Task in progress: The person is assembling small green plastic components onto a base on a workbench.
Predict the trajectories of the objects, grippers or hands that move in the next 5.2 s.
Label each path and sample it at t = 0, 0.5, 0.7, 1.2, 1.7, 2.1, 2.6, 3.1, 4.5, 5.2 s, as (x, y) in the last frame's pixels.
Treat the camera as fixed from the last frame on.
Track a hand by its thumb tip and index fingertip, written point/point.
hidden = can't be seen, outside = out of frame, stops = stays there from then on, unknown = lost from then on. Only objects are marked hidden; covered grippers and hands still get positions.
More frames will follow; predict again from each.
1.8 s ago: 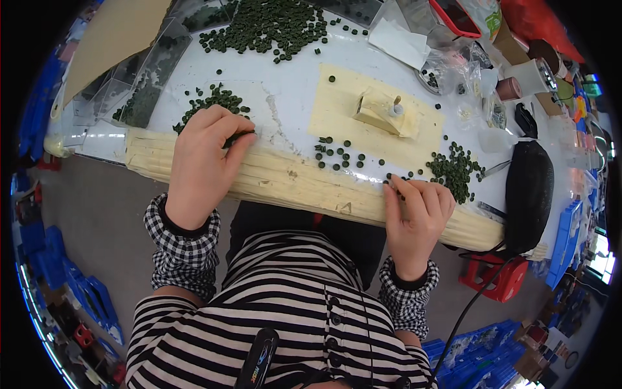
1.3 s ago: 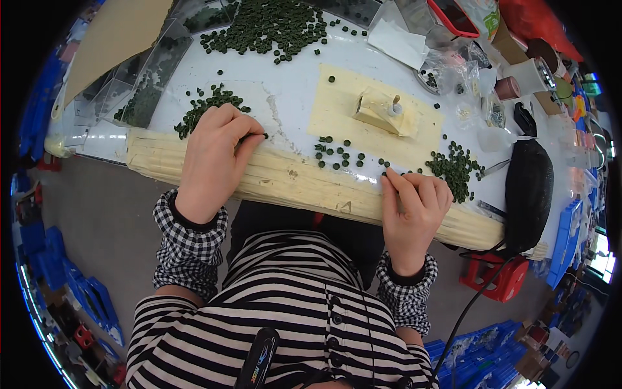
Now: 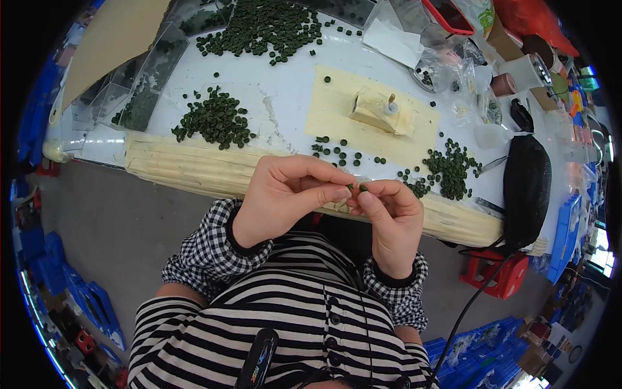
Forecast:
small green plastic cap: (363, 188) (360, 189) (358, 189) (358, 188) (355, 192) (358, 186) (357, 190) (359, 194) (305, 158) (302, 154)
left hand: (338, 195)/(347, 180) (340, 198)/(347, 185) (339, 197)/(346, 185) (341, 197)/(353, 185) (338, 198)/(350, 191) (342, 189)/(352, 173) (340, 196)/(349, 185) (340, 197)/(350, 191) (293, 160)/(304, 148) (251, 134)/(250, 125)
right hand: (364, 198)/(363, 186) (357, 197)/(365, 187) (354, 198)/(363, 188) (354, 206)/(360, 186) (354, 209)/(358, 191) (356, 203)/(362, 185) (355, 207)/(362, 188) (354, 212)/(360, 194) (387, 172)/(390, 161) (386, 180)/(391, 168)

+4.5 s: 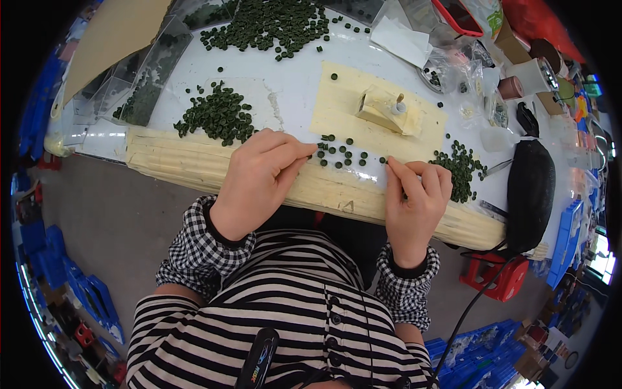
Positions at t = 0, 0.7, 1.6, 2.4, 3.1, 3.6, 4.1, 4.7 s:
small green plastic cap: hidden (393, 174) (378, 181) (365, 183) (363, 184) (363, 189) stops
small green plastic disc: hidden hidden (358, 176) (361, 183) (361, 184) (361, 190) stops
left hand: (297, 158)/(309, 146) (254, 130)/(254, 122) (347, 181)/(359, 171) (350, 192)/(358, 177) (349, 191)/(359, 176) (346, 190)/(356, 182) (349, 195)/(359, 183) (345, 195)/(356, 187)
right hand: (392, 172)/(396, 161) (391, 180)/(397, 168) (382, 190)/(378, 174) (365, 195)/(373, 183) (363, 204)/(369, 184) (362, 206)/(368, 186) (361, 208)/(367, 187) (362, 209)/(362, 192)

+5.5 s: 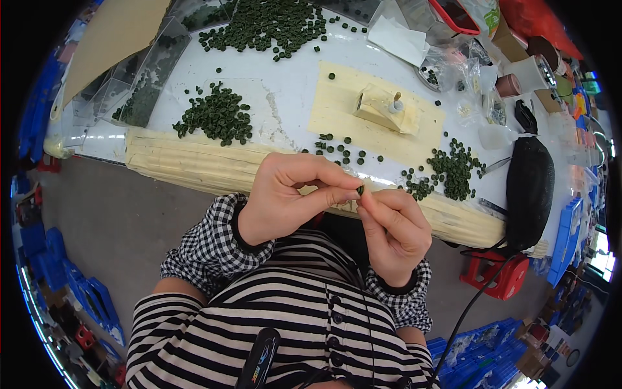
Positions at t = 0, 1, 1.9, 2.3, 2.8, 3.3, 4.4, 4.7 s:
small green plastic cap: (361, 190) hidden (336, 154) stops
small green plastic cap: (380, 159) hidden hidden (382, 171) (375, 179) stops
left hand: (342, 195)/(354, 185) (327, 165)/(335, 156) (273, 149)/(279, 137) (281, 143)/(283, 133) (340, 175)/(353, 165) (347, 182)/(359, 168) (347, 187)/(358, 171) (349, 191)/(358, 176)
right hand: (360, 207)/(363, 187) (383, 168)/(389, 163) (389, 178)/(394, 175) (383, 181)/(389, 169) (379, 189)/(375, 173) (368, 193)/(372, 181) (376, 187)/(382, 181) (375, 186)/(384, 180)

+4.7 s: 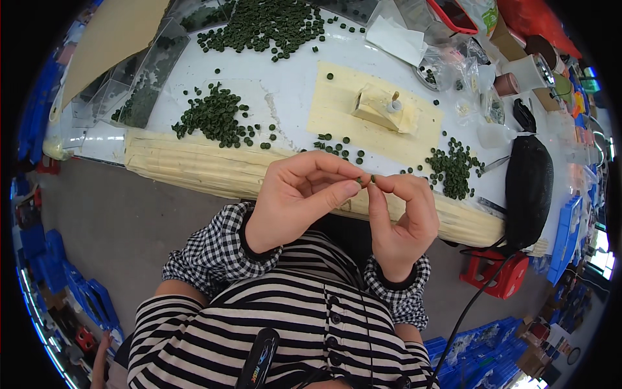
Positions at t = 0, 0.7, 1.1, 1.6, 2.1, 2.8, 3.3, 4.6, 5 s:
small green plastic cap: (373, 179) (372, 182) (373, 183) (369, 186) (364, 188) (362, 190) stops
left hand: (348, 190)/(357, 176) (343, 178)/(354, 166) (348, 186)/(357, 172) (350, 193)/(361, 179) (350, 195)/(359, 182) (347, 197)/(360, 182) (345, 194)/(356, 181) (343, 196)/(355, 184) (338, 194)/(352, 187)
right hand: (374, 185)/(383, 179) (368, 188)/(380, 182) (371, 191)/(381, 184) (367, 193)/(377, 186) (365, 196)/(372, 188) (359, 206)/(366, 187) (358, 202)/(367, 185) unknown

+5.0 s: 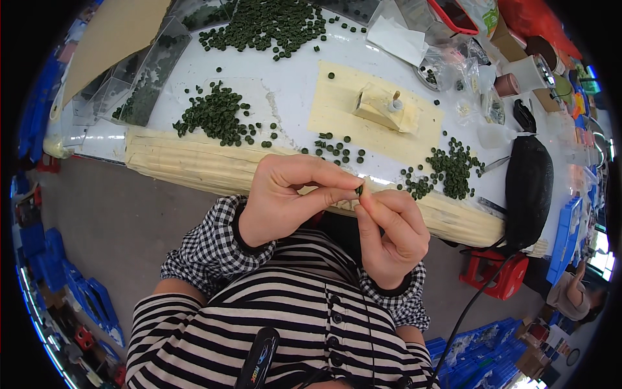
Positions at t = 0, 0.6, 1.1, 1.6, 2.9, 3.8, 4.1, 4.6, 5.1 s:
small green plastic cap: (360, 190) (353, 181) (350, 176) (348, 171) stops
small green plastic cap: hidden hidden hidden hidden (387, 181) (374, 183) (367, 180) (363, 176) (359, 177)
small green plastic disc: hidden hidden hidden hidden (259, 115) (336, 156) (350, 171) (357, 177) (356, 177)
left hand: (339, 193)/(352, 185) (338, 187)/(347, 176) (333, 176)/(348, 166) (265, 149)/(268, 136) (246, 122)/(254, 117) (322, 155)/(344, 144) (336, 174)/(351, 161) (344, 185)/(354, 172) (343, 187)/(353, 170)
right hand: (355, 206)/(362, 188) (391, 193)/(397, 178) (408, 175)/(413, 170) (401, 178)/(404, 172) (392, 188)/(386, 170) (374, 190)/(375, 184) (364, 191)/(370, 180) (361, 186)/(368, 177) (360, 188)/(367, 176)

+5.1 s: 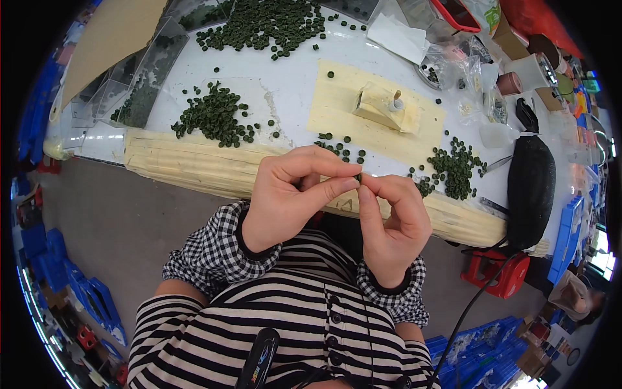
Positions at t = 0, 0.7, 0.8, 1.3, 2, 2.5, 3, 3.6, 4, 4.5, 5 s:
small green plastic cap: (359, 178) (359, 179) (359, 179) (360, 179) (360, 181) (361, 181) (359, 178) (321, 162) (322, 164) stops
left hand: (343, 188)/(353, 171) (346, 185)/(354, 172) (347, 186)/(354, 173) (342, 187)/(350, 174) (342, 189)/(352, 176) (343, 189)/(352, 176) (341, 188)/(349, 174) (310, 166)/(316, 157) (314, 174)/(322, 168) (276, 131)/(289, 111) (271, 129)/(296, 118)
right hand: (361, 190)/(367, 178) (359, 197)/(364, 180) (359, 197)/(364, 180) (358, 198)/(365, 177) (357, 200)/(364, 178) (355, 201)/(363, 180) (365, 198)/(369, 178) outside/(524, 386) unknown

